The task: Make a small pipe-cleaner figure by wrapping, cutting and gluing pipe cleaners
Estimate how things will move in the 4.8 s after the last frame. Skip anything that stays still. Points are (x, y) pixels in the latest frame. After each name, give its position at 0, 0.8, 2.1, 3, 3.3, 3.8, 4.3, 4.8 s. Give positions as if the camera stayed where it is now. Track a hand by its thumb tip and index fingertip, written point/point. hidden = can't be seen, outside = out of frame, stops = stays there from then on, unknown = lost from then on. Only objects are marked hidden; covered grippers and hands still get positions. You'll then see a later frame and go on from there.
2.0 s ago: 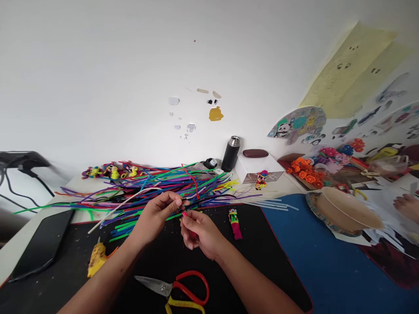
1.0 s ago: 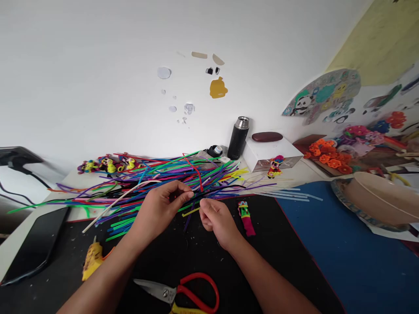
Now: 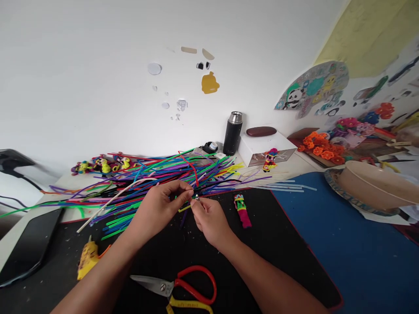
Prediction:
pink lighter: (196, 199) (201, 197) (211, 189) (208, 189) (201, 197) (200, 200) stops
right hand: (188, 199)/(200, 214) (192, 195)/(203, 211) (200, 187)/(208, 199) (199, 187)/(204, 200) (199, 191)/(198, 210) (190, 197)/(202, 215) stops

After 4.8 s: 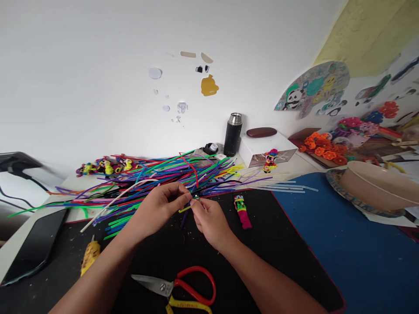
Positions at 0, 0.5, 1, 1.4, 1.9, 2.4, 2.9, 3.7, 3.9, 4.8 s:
pink lighter: (196, 199) (201, 195) (206, 192) (202, 196) (197, 199) (195, 198) (195, 200) (152, 245) (145, 263) (153, 253)
small black pipe-cleaner piece: (193, 194) (188, 192) (191, 196) (191, 192) (191, 192) (189, 191) (189, 193) (173, 188) (166, 188) (165, 190)
left hand: (195, 195)/(189, 203) (191, 190)/(184, 199) (193, 195)/(188, 203) (193, 191)/(188, 198) (192, 191)/(187, 197) (191, 193)/(186, 197) (190, 192)/(185, 198) (173, 185)/(169, 190) (165, 184)/(163, 189) (166, 186)/(166, 193)
right hand: (188, 199)/(200, 214) (204, 187)/(201, 207) (195, 191)/(198, 200) (190, 198)/(199, 204) (186, 202)/(194, 208) (187, 200)/(195, 207) (186, 202)/(195, 208) (161, 244)/(165, 242) (155, 263)/(161, 254) (201, 231)/(200, 234)

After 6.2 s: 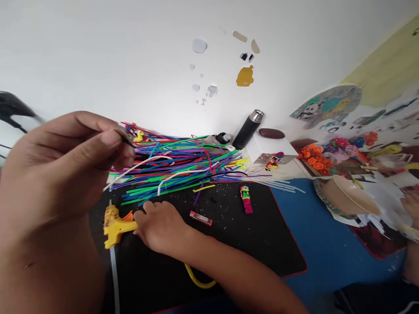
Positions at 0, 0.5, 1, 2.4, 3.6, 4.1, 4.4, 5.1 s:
yellow hot glue gun: (117, 227) (123, 225) (195, 184) (279, 221) (268, 197) (273, 186) (271, 181) (279, 183)
small black pipe-cleaner piece: (127, 141) hidden hidden hidden hidden (225, 199) (208, 157) (217, 165)
right hand: (134, 232)/(141, 219) (131, 227)/(142, 219) (184, 190)/(176, 197) (229, 219)/(216, 216) (233, 204)/(219, 202) (233, 191)/(221, 192) (237, 181)/(221, 184) (240, 186)/(222, 191)

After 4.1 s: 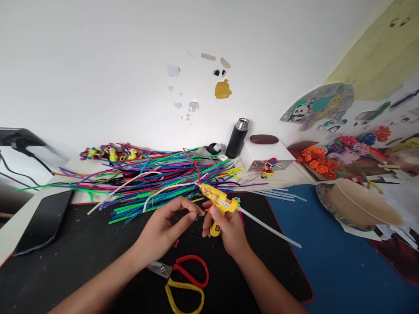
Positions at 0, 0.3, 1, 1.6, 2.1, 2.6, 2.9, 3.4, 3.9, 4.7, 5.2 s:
small black pipe-cleaner piece: (198, 215) (180, 172) (190, 179) (194, 182) (197, 186) stops
left hand: (197, 210)/(197, 216) (179, 168)/(177, 173) (190, 175)/(185, 177) (197, 182)/(189, 179) (200, 184)/(192, 180) stops
right hand: (211, 205)/(203, 205) (215, 194)/(203, 198) (217, 199)/(204, 205) (220, 200)/(207, 206) (220, 199)/(210, 210) (220, 199)/(210, 212) (221, 200)/(210, 213) (222, 200)/(212, 214) (221, 199)/(212, 215) stops

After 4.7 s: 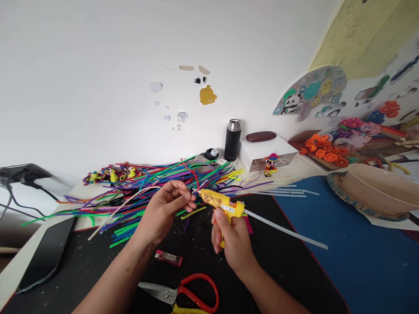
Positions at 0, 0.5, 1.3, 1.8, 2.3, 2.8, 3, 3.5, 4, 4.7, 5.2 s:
right hand: (217, 207)/(212, 227) (217, 207)/(213, 228) (217, 207)/(213, 229) (217, 207)/(214, 230) (217, 207)/(213, 231) (217, 208)/(214, 230) (218, 208)/(215, 231) (219, 207)/(215, 231) (218, 207)/(215, 232) (217, 208)/(216, 234) (217, 208)/(217, 236)

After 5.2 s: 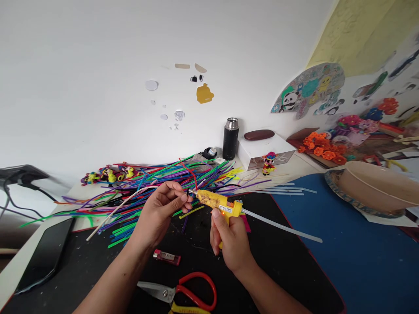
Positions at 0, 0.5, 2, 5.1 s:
small black pipe-cleaner piece: (189, 194) (189, 194) (188, 194) (178, 207)
left hand: (190, 197)/(181, 191) (189, 196)/(181, 191) (188, 195)/(180, 191) (177, 209)/(167, 210)
right hand: (213, 207)/(214, 235) (214, 207)/(214, 233) (213, 206)/(205, 221) unknown

